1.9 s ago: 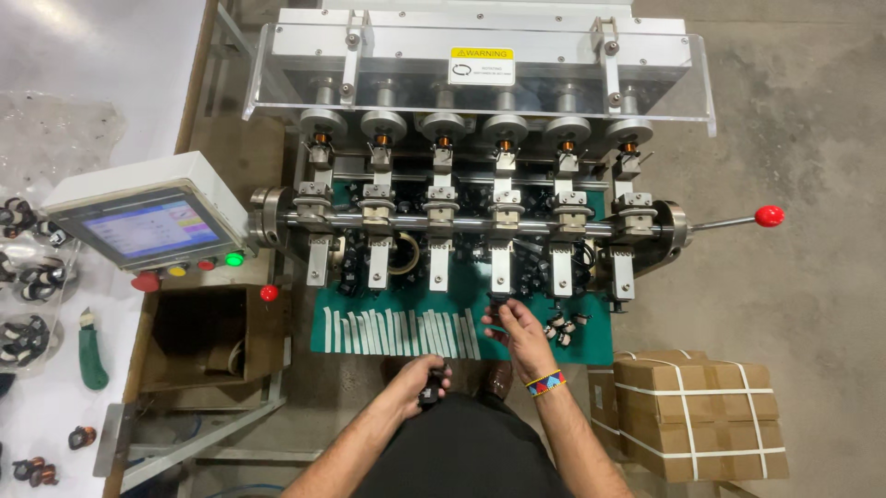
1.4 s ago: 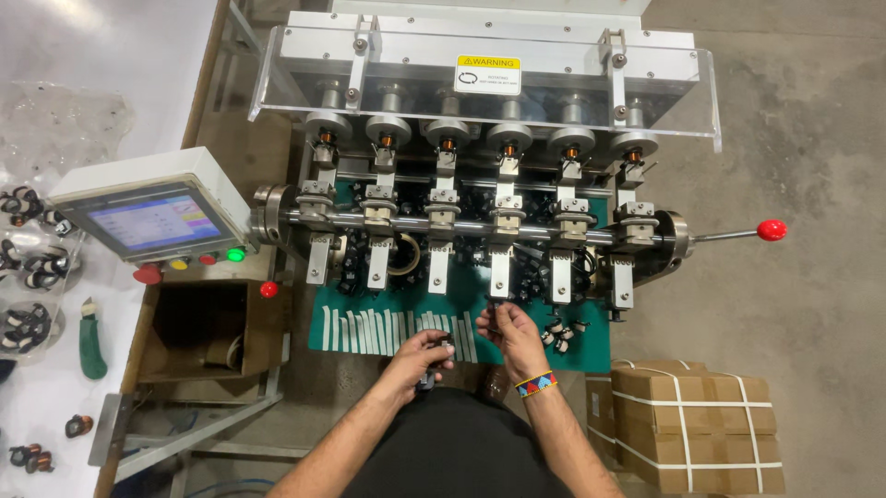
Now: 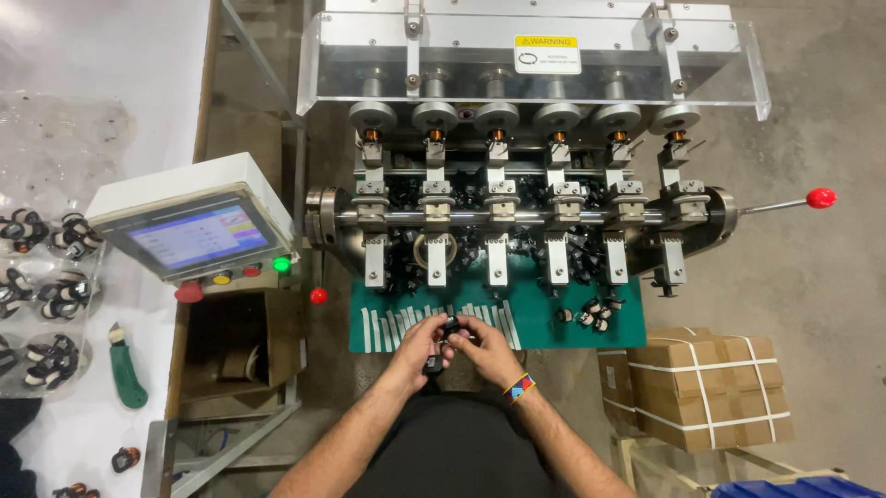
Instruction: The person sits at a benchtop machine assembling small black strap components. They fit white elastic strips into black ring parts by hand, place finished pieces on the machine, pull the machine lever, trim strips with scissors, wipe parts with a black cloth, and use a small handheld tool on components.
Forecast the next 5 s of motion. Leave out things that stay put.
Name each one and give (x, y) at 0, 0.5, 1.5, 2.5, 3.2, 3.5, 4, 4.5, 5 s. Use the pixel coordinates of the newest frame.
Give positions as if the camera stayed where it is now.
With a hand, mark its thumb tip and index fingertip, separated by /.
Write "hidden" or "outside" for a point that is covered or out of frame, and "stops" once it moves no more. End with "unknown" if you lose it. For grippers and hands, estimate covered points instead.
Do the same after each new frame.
bunch of white-taped coils: (598, 313) (598, 313) (598, 313) (598, 313) (583, 306) (580, 302) (570, 313) (569, 305) (376, 436)
empty black plastic bobbin: (451, 326) (432, 296) (433, 292) (433, 292) (433, 292) (433, 292) hidden hidden hidden
empty black plastic bobbin: (433, 365) (388, 351) (372, 306) (372, 293) (372, 293) (372, 293) hidden hidden hidden
left hand: (445, 308)/(454, 316) (409, 342)/(411, 330) (373, 318)/(369, 298) (362, 345)/(363, 353) (395, 407)/(389, 433) (417, 438)/(403, 461) (413, 451)/(405, 471) (405, 461)/(391, 479) (400, 459)/(398, 455)
right hand: (448, 335)/(445, 316) (439, 295)/(438, 290) (390, 302)/(388, 299) (493, 327)/(509, 295) (548, 309)/(565, 290) (558, 304)/(574, 284) (554, 315)/(558, 295) (541, 304)/(547, 288) (378, 455)/(362, 441)

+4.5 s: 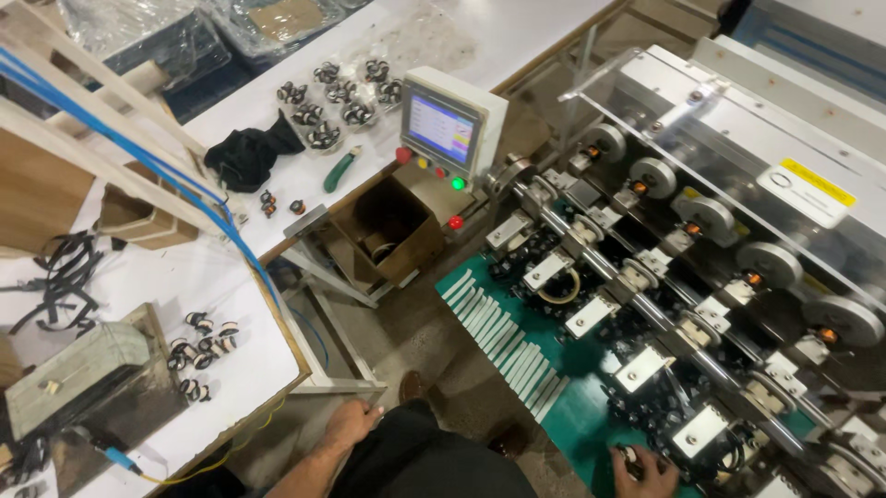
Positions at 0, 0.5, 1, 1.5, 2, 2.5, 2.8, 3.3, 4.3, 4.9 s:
black cloth: (249, 155) (249, 155) (249, 155) (249, 155) (248, 137) (317, 183) (330, 217) (340, 222) (309, 181) (271, 157)
bunch of white-taped coils: (633, 461) (391, 357) (201, 347) (188, 335) stops
left hand: (396, 398)/(378, 400) (396, 389)/(397, 388) (324, 357)/(332, 349) (265, 145)/(243, 125) (213, 116)/(208, 112) (320, 196)/(311, 182) (327, 205)/(320, 191) (312, 196)/(324, 210) (276, 146)/(278, 142) (232, 120)/(244, 139)
right hand: (609, 432)/(628, 426) (389, 371)/(391, 351) (227, 377)/(209, 345) (436, 306)/(441, 297) (447, 306)/(452, 299) (331, 181)/(326, 178) (324, 205)/(310, 215) (321, 220)/(319, 226) (313, 188)/(308, 185) (311, 177)/(320, 162)

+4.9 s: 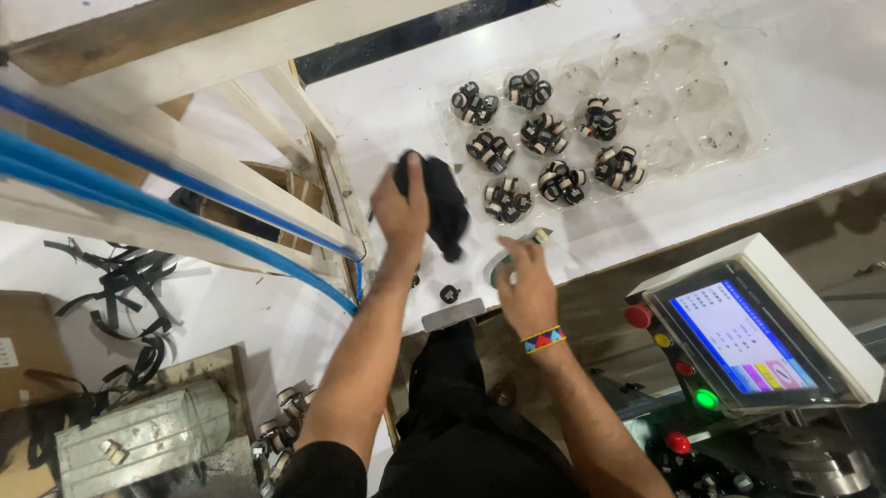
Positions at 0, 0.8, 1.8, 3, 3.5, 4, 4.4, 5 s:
black cloth: (438, 201) (363, 180) stops
green-handled utility knife: (512, 255) (544, 320) (445, 271) (504, 368) (498, 359) (478, 334) stops
black bobbin with copper coil: hidden hidden (428, 313) (464, 311) stops
left hand: (416, 152)/(415, 170) (428, 264)/(408, 238) (438, 319)/(423, 293) (465, 326)/(462, 312) (468, 325)/(463, 311) (462, 328)/(462, 314) stops
right hand: (491, 262)/(504, 238) (544, 299)/(545, 278) (435, 279)/(444, 260) (506, 371)/(493, 345) (492, 352)/(491, 348) (474, 335)/(482, 335) stops

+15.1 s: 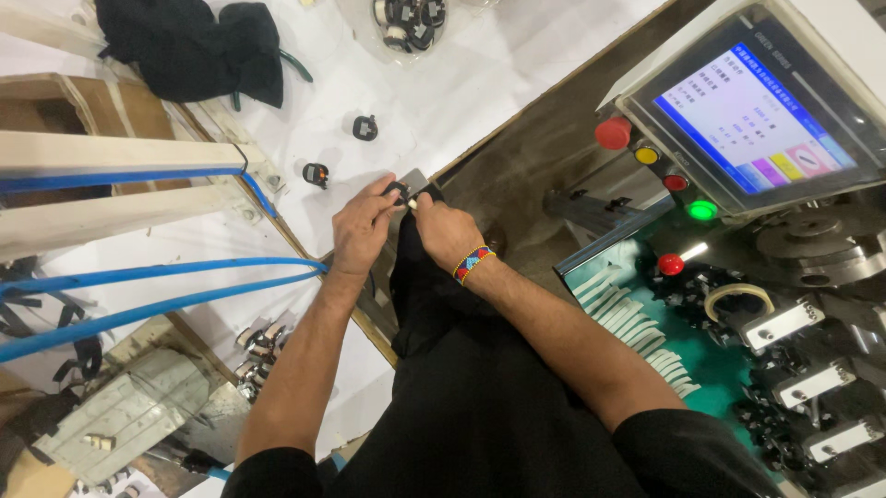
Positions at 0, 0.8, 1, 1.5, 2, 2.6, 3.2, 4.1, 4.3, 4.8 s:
green-handled utility knife: (414, 206) (415, 210) (412, 210) (408, 208) (411, 208) (410, 204) (410, 206) (488, 239) (496, 245) (484, 242)
black bobbin with copper coil: (397, 194) (399, 195) (399, 194) (397, 195) (398, 194) (398, 193) (399, 195) (413, 121) stops
black bobbin with copper coil: (316, 174) (316, 174) (316, 174) (316, 174) (316, 174) (316, 174) (316, 174) (316, 174) (317, 170) (393, 178)
left hand: (396, 203)/(392, 194) (394, 205)/(392, 192) (394, 204)/(391, 191) (394, 204)/(392, 195) (394, 202)/(392, 193) (397, 203)/(393, 196) (396, 202)/(392, 195) (419, 140)/(402, 113) (330, 161)/(308, 120) (403, 191)/(383, 180)
right hand: (416, 215)/(427, 211) (412, 216)/(424, 212) (411, 217)/(422, 212) (414, 216)/(423, 212) (413, 216)/(424, 212) (417, 212)/(427, 211) (417, 211)/(423, 207) (479, 237)/(491, 226) (483, 243)/(496, 234) (475, 244)/(486, 235)

